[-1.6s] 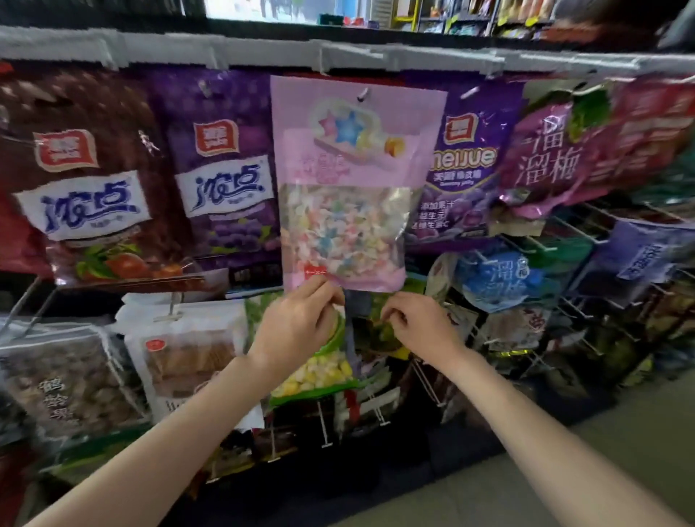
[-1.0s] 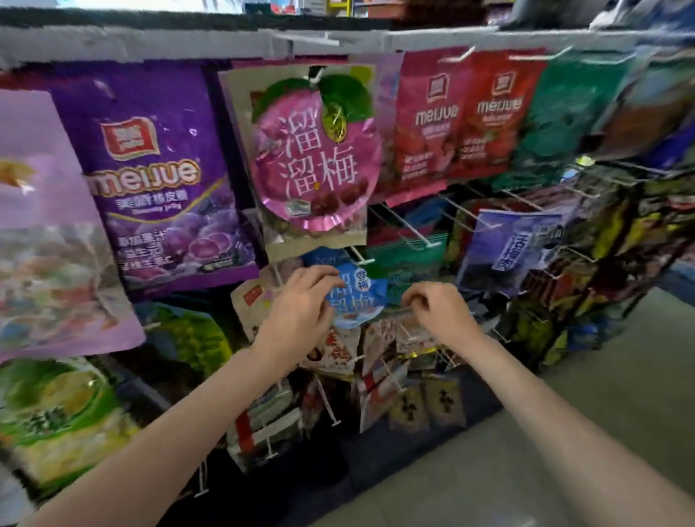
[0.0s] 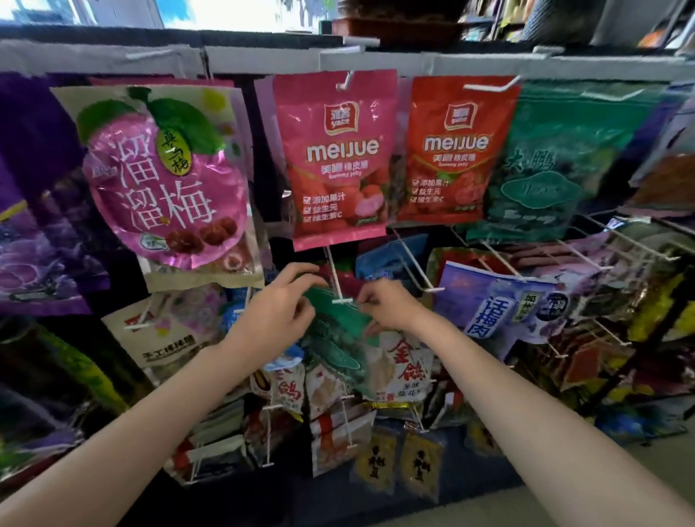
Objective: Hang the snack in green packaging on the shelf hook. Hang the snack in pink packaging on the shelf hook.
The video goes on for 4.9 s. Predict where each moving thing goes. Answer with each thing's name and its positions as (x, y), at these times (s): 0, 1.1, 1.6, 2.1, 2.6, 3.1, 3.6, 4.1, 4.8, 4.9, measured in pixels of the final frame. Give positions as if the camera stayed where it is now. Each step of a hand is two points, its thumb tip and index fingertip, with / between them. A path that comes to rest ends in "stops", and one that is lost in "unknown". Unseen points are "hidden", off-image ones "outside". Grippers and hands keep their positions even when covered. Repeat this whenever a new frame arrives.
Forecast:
green licorice apricot bag: (339, 340) (593, 217) (582, 171) (541, 179) (550, 169) stops
left hand: (314, 299)/(327, 282) (632, 129)/(628, 143) (637, 72)/(633, 83) (559, 116)/(567, 87) (557, 226)/(552, 221) (556, 243)/(550, 239) (578, 206)/(579, 187) (573, 251)/(569, 248) (549, 283)/(544, 275) (550, 282)/(546, 272)
right hand: (363, 305)/(357, 308) (668, 125)/(682, 145) (653, 73)/(673, 90) (616, 120)/(617, 93) (598, 219)/(583, 223) (608, 222)/(589, 224) (635, 161)/(628, 139) (590, 263)/(574, 261) (594, 269)/(577, 264) (593, 272)/(577, 264)

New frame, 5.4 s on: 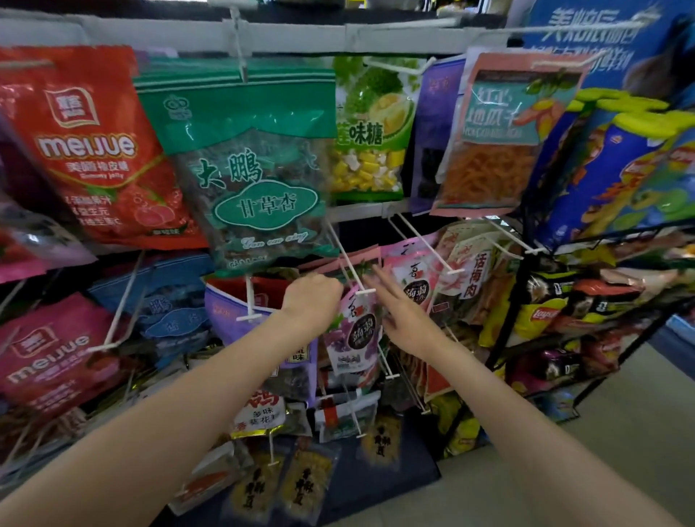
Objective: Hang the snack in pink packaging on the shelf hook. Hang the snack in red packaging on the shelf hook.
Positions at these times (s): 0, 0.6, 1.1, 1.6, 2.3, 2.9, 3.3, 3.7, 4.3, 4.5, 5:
pink grape konjac jelly pouch: (356, 328) (407, 384) (430, 310) (443, 302) (436, 308) (436, 308) (436, 308) (436, 308) hidden hidden hidden
left hand: (327, 294)/(329, 296) (399, 326)/(393, 332) (408, 268)/(410, 275) (411, 292)/(425, 272) (316, 323)/(319, 296) (349, 271)/(354, 262) (356, 198)/(358, 180) (257, 198)/(251, 150) (49, 266)/(43, 209) outside outside
right hand: (387, 315)/(362, 271) (421, 331)/(425, 333) (447, 268)/(441, 266) (470, 230)/(452, 236) (379, 294)/(355, 273) (401, 209)/(381, 208) (405, 145)/(397, 111) (308, 153)/(314, 136) (146, 176)/(142, 135) (113, 177)/(130, 119) outside

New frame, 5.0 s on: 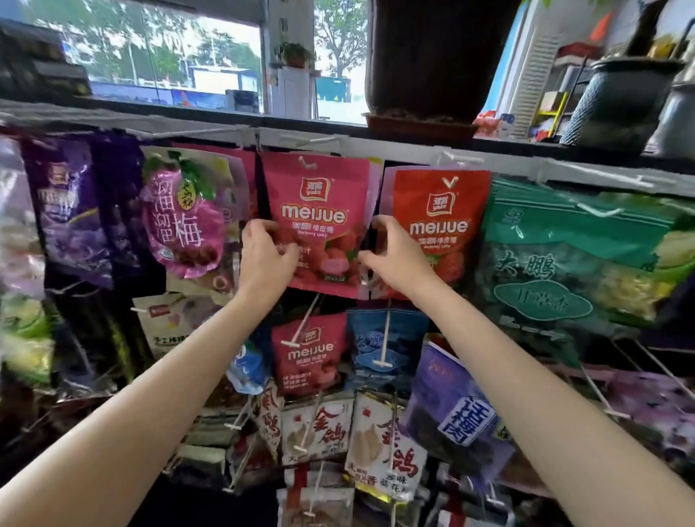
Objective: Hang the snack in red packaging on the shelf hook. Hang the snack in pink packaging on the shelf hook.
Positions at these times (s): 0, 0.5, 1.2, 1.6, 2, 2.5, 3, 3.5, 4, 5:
pink Meijue gummy bag: (318, 223) (306, 231) (113, 265) (24, 265) outside outside outside outside (20, 198) (25, 195)
pale pink star candy bag: (16, 217) (16, 217) (16, 217) (16, 217) (23, 169) (20, 186) (5, 300) (5, 286) outside outside
left hand: (292, 244)/(277, 228) (265, 224)/(261, 213) (47, 188)/(54, 175) outside outside outside outside outside outside outside
right hand: (357, 248)/(370, 217) (298, 188)/(300, 202) outside/(10, 200) outside outside/(1, 119) outside outside outside outside outside

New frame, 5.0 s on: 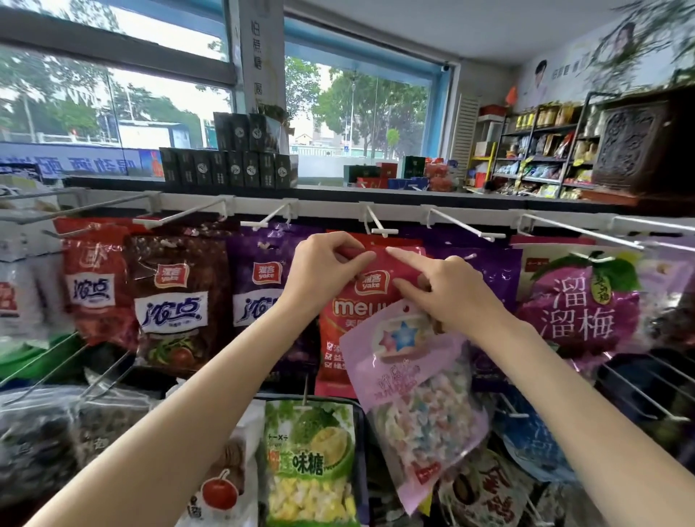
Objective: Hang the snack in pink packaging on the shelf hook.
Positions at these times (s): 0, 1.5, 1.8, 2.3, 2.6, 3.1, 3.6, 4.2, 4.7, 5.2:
pink Meijue gummy bag: (358, 304) (359, 295) (374, 286) (369, 311) stops
pale pink star candy bag: (415, 397) (405, 381) (409, 383) (425, 398) (541, 431) outside (683, 310) (645, 302) (628, 302) (631, 295)
left hand: (373, 252)/(367, 252) (372, 240)/(371, 242) (372, 249)/(371, 241) (443, 328)/(440, 334) (570, 341)/(565, 345) outside outside (658, 269)/(689, 231) (655, 320)/(661, 297) (662, 312)/(647, 297)
right hand: (389, 273)/(382, 234) (397, 260)/(394, 232) (408, 265)/(405, 251) (462, 306)/(458, 320) (587, 320)/(573, 332) outside outside outside (685, 333)/(669, 292) (657, 304)/(639, 284)

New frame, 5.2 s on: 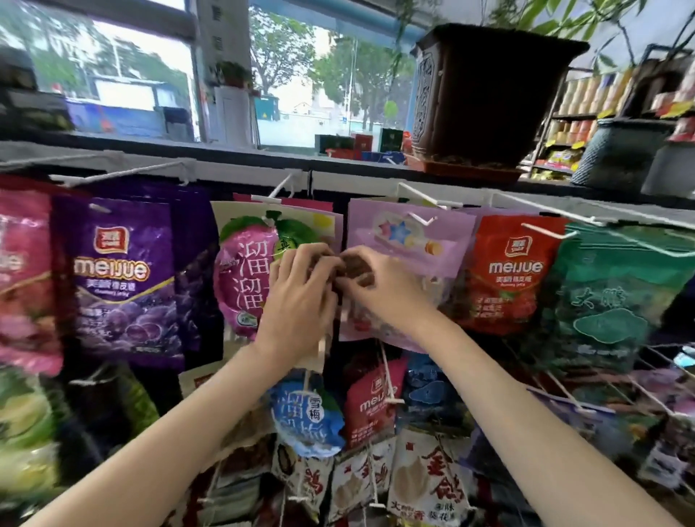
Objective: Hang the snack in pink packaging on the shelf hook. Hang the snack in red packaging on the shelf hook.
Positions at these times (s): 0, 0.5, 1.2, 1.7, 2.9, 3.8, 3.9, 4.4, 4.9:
pink Meijue gummy bag: (375, 400) (375, 400) (375, 400) (375, 400) (373, 402) (91, 405) outside outside outside
cream and magenta plum snack bag: (261, 277) (276, 290) (271, 289) (271, 286) (275, 277) stops
left hand: (328, 284)/(334, 267) (245, 281)/(240, 240) (256, 222)/(258, 214) (254, 204)/(256, 207) (344, 375)/(358, 368) (81, 349)/(83, 352) outside outside outside
right hand: (335, 275)/(335, 252) (292, 246)/(299, 263) (295, 241)/(298, 264) (293, 234)/(296, 253) (386, 367)/(380, 364) (84, 340)/(77, 346) outside outside outside

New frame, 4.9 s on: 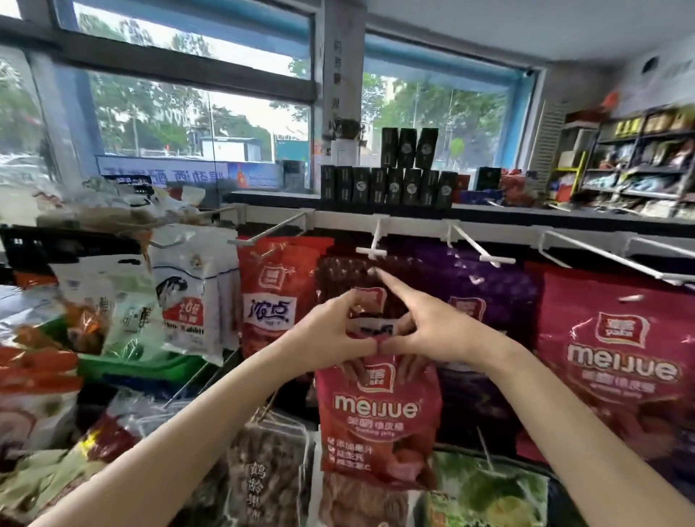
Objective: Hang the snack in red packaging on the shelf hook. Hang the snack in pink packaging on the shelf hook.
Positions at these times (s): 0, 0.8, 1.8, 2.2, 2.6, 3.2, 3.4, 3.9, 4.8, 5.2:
pink Meijue gummy bag: (619, 372) (619, 372) outside outside (672, 500) outside outside hidden hidden hidden
pink Meijue gummy bag: (377, 418) (408, 449) (639, 412) (667, 442) (627, 470) (653, 399) (648, 395) (662, 397) outside outside
left hand: (382, 340)/(384, 305) (445, 372)/(456, 355) (622, 304)/(608, 298) (649, 336)/(631, 335) (628, 374)/(604, 371) (639, 273)/(616, 270) (636, 271)/(608, 272) (640, 283)/(616, 280) (633, 452)/(635, 450) (634, 407)/(625, 409)
right hand: (372, 346)/(369, 263) (442, 380)/(439, 363) (684, 297)/(675, 289) (694, 329)/(685, 330) (626, 387)/(635, 380) (653, 281)/(645, 280) (637, 279)/(646, 286) (639, 288)/(647, 292) (647, 453)/(674, 447) (660, 412)/(669, 404)

